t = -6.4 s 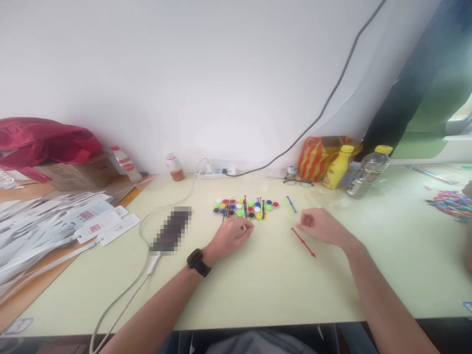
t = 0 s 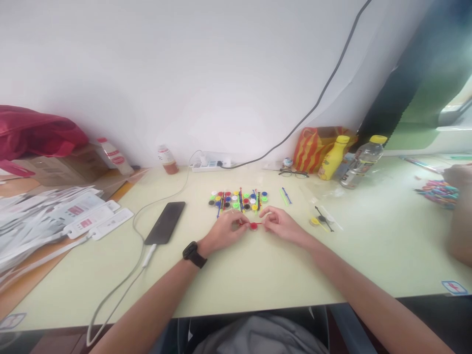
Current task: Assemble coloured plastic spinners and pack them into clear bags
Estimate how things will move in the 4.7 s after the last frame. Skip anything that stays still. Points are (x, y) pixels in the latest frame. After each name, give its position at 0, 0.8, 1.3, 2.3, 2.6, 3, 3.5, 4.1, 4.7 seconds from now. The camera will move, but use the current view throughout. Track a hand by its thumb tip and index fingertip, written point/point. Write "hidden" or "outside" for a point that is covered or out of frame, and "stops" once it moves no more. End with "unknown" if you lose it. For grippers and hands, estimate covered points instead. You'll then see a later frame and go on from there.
red plastic stick: (256, 223) (258, 229) (257, 230) (256, 231) (254, 234) (265, 237) (286, 228) (307, 220) (307, 220)
green plastic stick: (283, 196) (283, 196) (283, 196) (283, 196) (283, 196) (283, 196) (283, 196) (281, 205) (279, 214)
left hand: (248, 225)/(251, 227) (256, 238)/(258, 238) (248, 225)/(252, 217) (252, 224)/(253, 212) (252, 222)/(253, 213) (251, 223)/(253, 214) (252, 225)/(254, 217) stops
right hand: (264, 223)/(262, 219) (264, 229)/(262, 227) (265, 221)/(264, 223) (257, 248)/(253, 220) (257, 252)/(250, 228) (269, 233)/(267, 238) (303, 218)/(287, 210) (275, 216)/(274, 209) (278, 216)/(274, 215)

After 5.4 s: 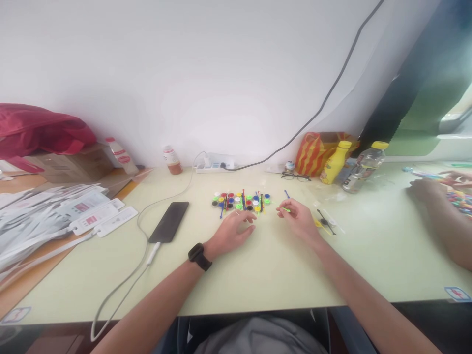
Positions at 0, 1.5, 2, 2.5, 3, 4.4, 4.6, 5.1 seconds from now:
green plastic stick: (286, 209) (277, 202) (274, 203) (280, 206) (272, 226) (265, 213) (261, 220) (258, 226)
green plastic disc: (267, 202) (267, 202) (268, 201) (274, 203) (263, 228) (253, 221) (255, 222) (256, 224)
left hand: (253, 227)/(256, 222) (254, 228)/(255, 227) (253, 228)/(255, 228) (253, 228)/(254, 229) (261, 240)/(261, 224) (257, 229)/(259, 220) (259, 232)/(262, 219) (261, 231)/(264, 223)
right hand: (282, 211)/(282, 210) (287, 209)/(280, 207) (285, 215)/(274, 213) (287, 213)/(283, 217) (282, 227)/(286, 234) (273, 215)/(271, 207) (267, 223)/(266, 223) (264, 227)/(262, 229)

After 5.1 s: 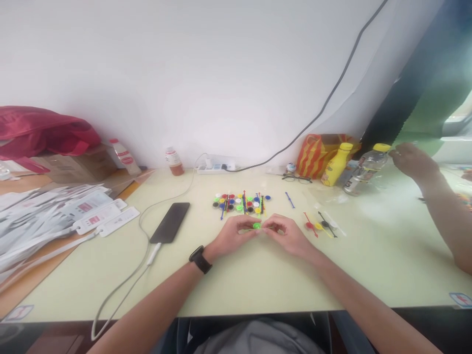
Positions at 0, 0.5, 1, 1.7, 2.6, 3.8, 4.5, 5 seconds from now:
green plastic stick: (258, 228) (258, 229) (260, 230) (264, 235) (260, 226) (247, 211) (264, 249) (267, 257)
green plastic disc: (257, 226) (257, 230) (257, 231) (264, 230) (259, 221) (246, 209) (261, 244) (262, 253)
left hand: (261, 233)/(264, 224) (259, 234)/(266, 230) (258, 236)/(262, 231) (261, 233)/(264, 229) (258, 227)/(258, 221) (243, 209)/(245, 207) (259, 239)/(259, 239) (246, 230)/(251, 232)
right hand: (264, 229)/(262, 231) (263, 231)/(262, 235) (264, 224)/(264, 228) (268, 218)/(267, 219) (273, 219)/(265, 226) (268, 222)/(272, 237) (260, 236)/(264, 243) (262, 249)/(264, 247)

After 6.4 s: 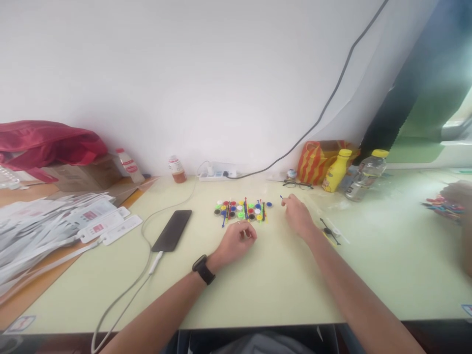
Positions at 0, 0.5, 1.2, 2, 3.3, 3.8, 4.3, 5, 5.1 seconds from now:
blue plastic stick: (283, 200) (273, 203) (270, 210) (259, 205) (248, 226) (253, 224) (257, 228) (254, 221) (253, 220)
blue plastic disc: (269, 205) (270, 206) (270, 220) (250, 218) (253, 222) (253, 223) (256, 222) (252, 215) (251, 215)
left hand: (251, 239)/(255, 241) (251, 238)/(255, 240) (254, 231)/(254, 228) (254, 225)/(251, 218) (257, 229)/(256, 223) (257, 231)/(253, 229) (254, 225)/(254, 223) (249, 219)/(248, 216) (248, 218)/(248, 215)
right hand: (293, 211)/(282, 208) (276, 211)/(270, 214) (274, 217)/(272, 223) (261, 215)/(257, 204) (255, 220)/(255, 218) (257, 215)/(255, 215) (260, 209)/(259, 208) (259, 211)/(254, 209) (260, 209)/(257, 200)

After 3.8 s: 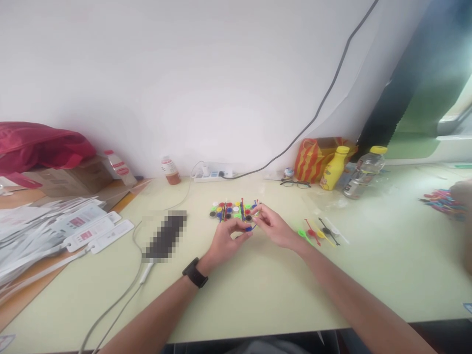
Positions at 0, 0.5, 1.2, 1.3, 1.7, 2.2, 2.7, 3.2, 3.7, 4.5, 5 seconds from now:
red plastic stick: (312, 233) (312, 233) (312, 233) (312, 233) (312, 233) (312, 233) (312, 233) (312, 233) (312, 233) (281, 263) (258, 286)
green plastic stick: (303, 235) (303, 235) (303, 235) (303, 235) (303, 235) (303, 235) (303, 235) (303, 235) (303, 235) (272, 240) (239, 265)
green plastic disc: (302, 233) (302, 233) (302, 233) (302, 233) (302, 233) (302, 233) (302, 233) (302, 233) (302, 233) (269, 257) (247, 273)
blue plastic stick: (249, 228) (253, 233) (250, 225) (250, 224) (243, 215) (245, 223) (243, 216) (242, 214) (225, 207) (226, 208) (243, 231)
blue plastic disc: (249, 228) (252, 227) (248, 220) (248, 219) (242, 213) (246, 221) (243, 215) (241, 215) (224, 206) (225, 207) (244, 226)
yellow plastic spinner: (320, 234) (320, 234) (320, 234) (320, 234) (320, 234) (320, 234) (320, 234) (320, 234) (320, 234) (301, 246) (287, 254)
left hand: (254, 234)/(250, 232) (251, 229)/(251, 226) (245, 222)/(245, 219) (245, 221)/(244, 218) (243, 218)/(240, 215) (244, 221)/(244, 217) (243, 220)/(243, 216) (238, 213)/(240, 212) (220, 204)/(224, 209) (221, 205)/(226, 206) (243, 221)/(245, 220)
right hand: (254, 218)/(252, 218) (257, 212)/(256, 210) (256, 213)/(251, 211) (256, 212)/(254, 201) (267, 200)/(271, 226) (249, 223)/(246, 213) (259, 209)/(266, 231) (255, 211)/(260, 223) (324, 209)/(322, 209) (279, 257)/(267, 247) (259, 292)/(242, 274)

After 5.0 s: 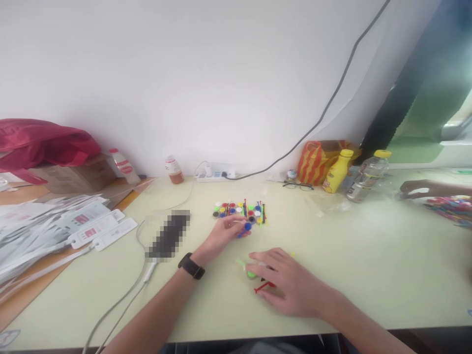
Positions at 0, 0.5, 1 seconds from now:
green plastic stick: (244, 265) (252, 273) (252, 273)
blue plastic stick: (246, 231) (255, 248) (255, 248)
blue plastic disc: (248, 226) (255, 247) (255, 249)
yellow plastic spinner: (292, 256) (281, 268) (281, 269)
left hand: (247, 222)/(248, 221) (257, 242)/(258, 243) (267, 262)/(266, 242)
right hand: (263, 293)/(246, 274) (280, 274)/(273, 270) (304, 224)/(301, 211)

